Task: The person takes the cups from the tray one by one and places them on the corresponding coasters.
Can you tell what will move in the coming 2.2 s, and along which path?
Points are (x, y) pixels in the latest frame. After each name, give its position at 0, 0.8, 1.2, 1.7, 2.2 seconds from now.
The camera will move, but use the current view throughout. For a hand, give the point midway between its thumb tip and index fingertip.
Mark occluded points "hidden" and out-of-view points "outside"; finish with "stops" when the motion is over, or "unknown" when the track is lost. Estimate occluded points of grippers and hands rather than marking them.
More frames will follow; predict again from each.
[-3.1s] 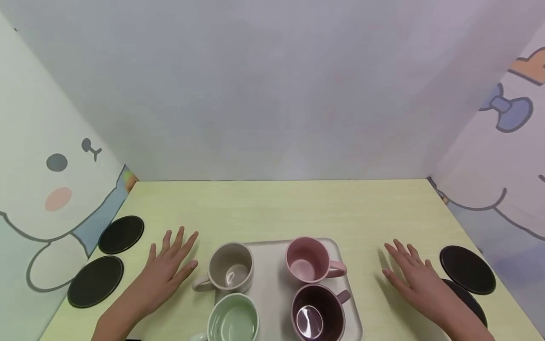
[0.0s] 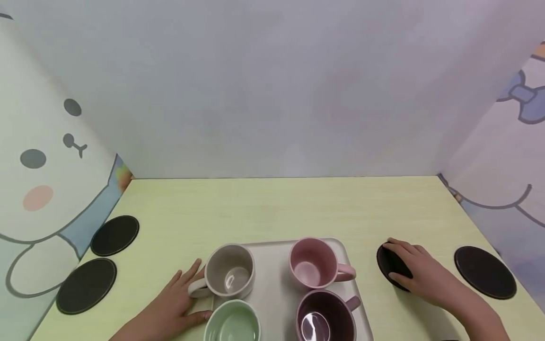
black round coaster: (400, 267) (379, 251) (374, 246) (368, 241) (359, 229)
right hand: (390, 264) (369, 247) (364, 243) (360, 241) (350, 229)

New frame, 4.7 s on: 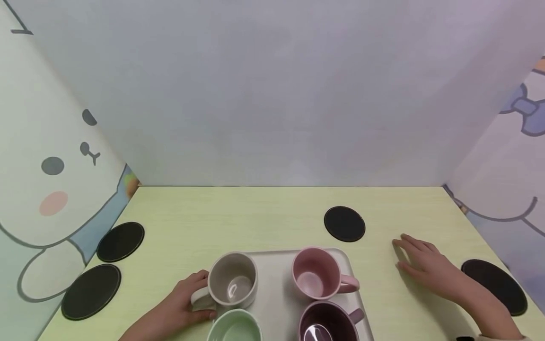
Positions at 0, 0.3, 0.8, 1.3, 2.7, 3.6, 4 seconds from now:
black round coaster: (494, 287) (494, 287) (492, 285) (477, 281) (417, 251) (400, 243) (394, 238)
right hand: (399, 257) (426, 259) (454, 266) (459, 265) (406, 250) (389, 242) (385, 236)

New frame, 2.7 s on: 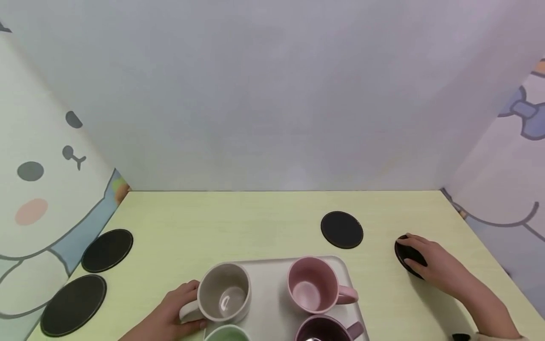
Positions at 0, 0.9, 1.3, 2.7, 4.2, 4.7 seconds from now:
black round coaster: (417, 258) (399, 249) (393, 243) (392, 235) stops
left hand: (209, 318) (210, 317) (210, 317) (209, 318) (181, 278) (153, 266)
right hand: (406, 256) (388, 249) (384, 242) (375, 238) (356, 311) (354, 314)

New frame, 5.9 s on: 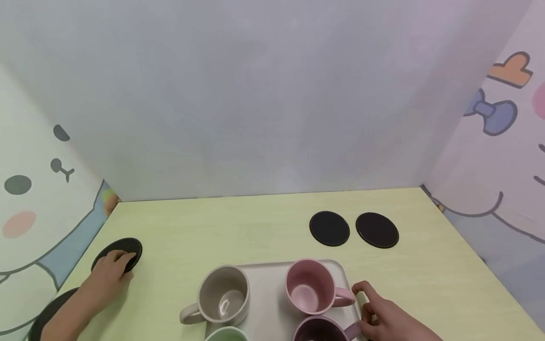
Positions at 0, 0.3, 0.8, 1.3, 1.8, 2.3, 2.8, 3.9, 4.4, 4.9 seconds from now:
black round coaster: (117, 259) (122, 258) (129, 260) (152, 258) (175, 260) (205, 262) (206, 262) (248, 237) (265, 234) (265, 232)
left hand: (127, 266) (129, 268) (135, 273) (154, 277) (171, 284) (201, 289) (202, 290) (239, 252) (255, 248) (230, 237)

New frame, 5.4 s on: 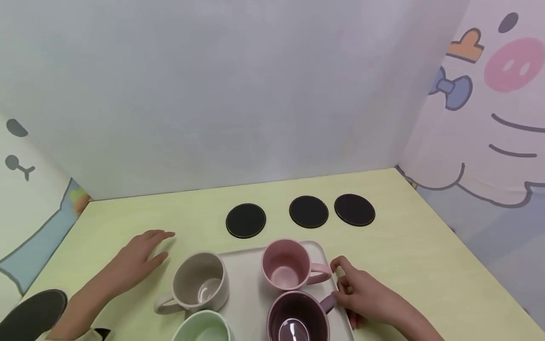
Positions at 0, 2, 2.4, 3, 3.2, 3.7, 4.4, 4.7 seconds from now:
black round coaster: (30, 320) hidden (98, 264) (136, 247) (150, 244) (170, 238) (186, 228) (187, 225)

